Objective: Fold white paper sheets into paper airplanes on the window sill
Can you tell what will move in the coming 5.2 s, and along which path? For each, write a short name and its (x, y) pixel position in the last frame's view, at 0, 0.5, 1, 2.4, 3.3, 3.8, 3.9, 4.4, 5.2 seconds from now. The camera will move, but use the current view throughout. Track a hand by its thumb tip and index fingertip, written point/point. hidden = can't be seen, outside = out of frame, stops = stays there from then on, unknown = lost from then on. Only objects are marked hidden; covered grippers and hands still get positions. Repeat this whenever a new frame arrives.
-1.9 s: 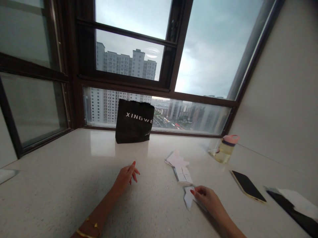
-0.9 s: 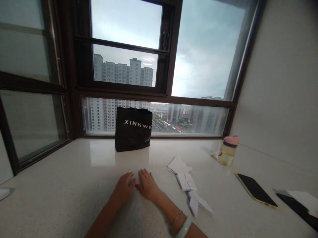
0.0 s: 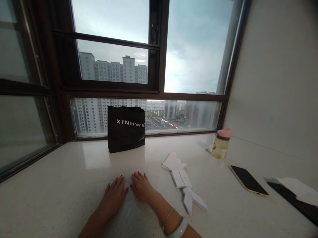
pile of folded white papers: (179, 175) (179, 175) (179, 175) (179, 175) (179, 175) (124, 183) (123, 188) (136, 187) (127, 189)
pointed folded white paper: (188, 201) (188, 201) (188, 201) (188, 201) (188, 201) (188, 201) (188, 201) (168, 207) hidden

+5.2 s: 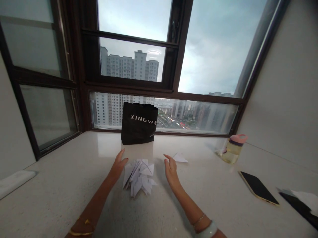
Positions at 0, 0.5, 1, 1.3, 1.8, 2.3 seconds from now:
pile of folded white papers: (140, 177) (142, 161) (141, 174) (142, 169) (143, 174) (143, 174)
folded white paper triangle: (179, 158) (179, 158) (179, 158) (179, 158) (175, 160) (173, 160)
left hand: (127, 157)/(126, 150) (140, 160)/(142, 155) (135, 169)/(135, 164) (137, 157)/(137, 151) (125, 165)/(125, 161) (125, 166)/(126, 162)
right hand: (165, 160)/(163, 156) (143, 162)/(141, 158) unknown

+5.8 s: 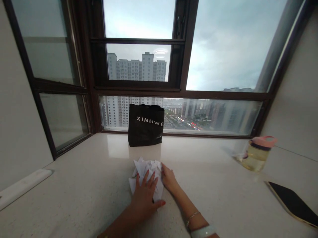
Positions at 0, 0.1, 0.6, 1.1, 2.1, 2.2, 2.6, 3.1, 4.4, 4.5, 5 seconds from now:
pile of folded white papers: (148, 175) (145, 175) (139, 173) (115, 171) (110, 175) (110, 175) (110, 175) (110, 175) (110, 175) (110, 175) (121, 173)
left hand: (164, 202)/(160, 179) (157, 193)/(153, 176) (160, 176)/(161, 170) (129, 171)/(132, 167) (147, 174)/(146, 168) (146, 177)/(145, 170) (145, 178)/(144, 171) (145, 179)/(145, 171) (142, 174)/(143, 166) (135, 166)/(137, 159) (123, 169)/(120, 163)
right hand: (164, 173)/(160, 163) (164, 176)/(159, 164) (168, 176)/(162, 165) (167, 176)/(162, 165) (162, 176)/(160, 166) (161, 177)/(158, 167) stops

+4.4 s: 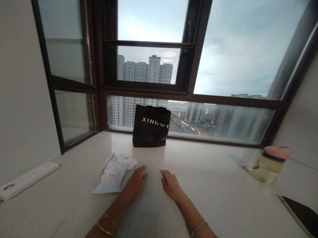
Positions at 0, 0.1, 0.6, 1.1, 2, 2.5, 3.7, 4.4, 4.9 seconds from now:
pile of folded white papers: (115, 173) (115, 173) (125, 173) (152, 186) (148, 196) (148, 196) (150, 184) (151, 191) (151, 191)
white paper heart: hidden hidden hidden hidden (159, 169) (154, 168) (132, 153) (139, 156) (153, 163)
left hand: (146, 175)/(147, 168) (139, 167)/(141, 160) (127, 169)/(124, 163) (152, 177)/(150, 168) (156, 174)/(152, 162) (145, 177)/(149, 162) (133, 159)/(136, 165) (143, 163)/(143, 165) (157, 180)/(159, 172)
right hand: (164, 181)/(161, 171) (164, 181)/(160, 171) (164, 181)/(160, 172) (164, 177)/(165, 167) (159, 171)/(159, 171) (156, 172)/(155, 174) (133, 210)/(141, 197) (158, 171)/(158, 171) (156, 173)/(164, 164)

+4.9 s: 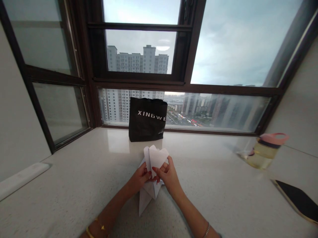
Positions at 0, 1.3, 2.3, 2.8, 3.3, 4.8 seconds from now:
pile of folded white papers: (150, 189) (150, 189) (150, 189) (146, 185) (146, 186) (157, 188)
white paper heart: (150, 157) (152, 158) (141, 149) (136, 149) (137, 150) (144, 153)
white paper heart: (158, 159) (157, 159) (143, 149) (137, 150) (138, 151) (145, 154)
left hand: (155, 174)/(157, 165) (156, 171)/(158, 168) (141, 157)/(133, 147) (133, 156)/(138, 155) (133, 159)/(139, 159) (145, 162)/(149, 163)
right hand: (154, 167)/(161, 157) (154, 168)/(163, 156) (157, 165)/(155, 162) (154, 186)/(151, 168) (147, 193)/(147, 177) (161, 163)/(161, 166)

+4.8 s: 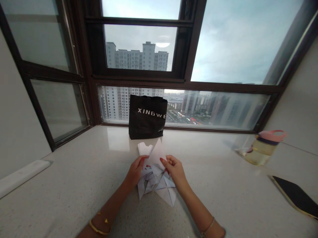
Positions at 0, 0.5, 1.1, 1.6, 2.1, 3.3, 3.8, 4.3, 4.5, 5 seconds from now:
white paper heart: (145, 150) (147, 151) (145, 151) (150, 152) (154, 156) (158, 159) (158, 159) (158, 159) (157, 160) (156, 162)
white paper heart: (157, 155) (161, 154) (161, 151) (154, 155) (161, 161) (161, 160) (161, 160) (160, 161) (159, 162) (158, 163)
left hand: (146, 159)/(149, 159) (147, 160)/(146, 153) (145, 159)/(143, 154) (151, 164)/(150, 157) (156, 166)/(155, 159) (158, 168)/(158, 160) (157, 167)/(150, 153) (159, 171)/(161, 165) (160, 173)/(159, 170) (161, 176)/(160, 172)
right hand: (161, 159)/(162, 162) (166, 156)/(166, 153) (164, 159)/(162, 158) (168, 157)/(174, 158) (159, 161)/(165, 155) (160, 161)/(164, 153) (161, 159)/(164, 169) (160, 161)/(164, 170) (159, 163)/(162, 171) (159, 164)/(161, 169)

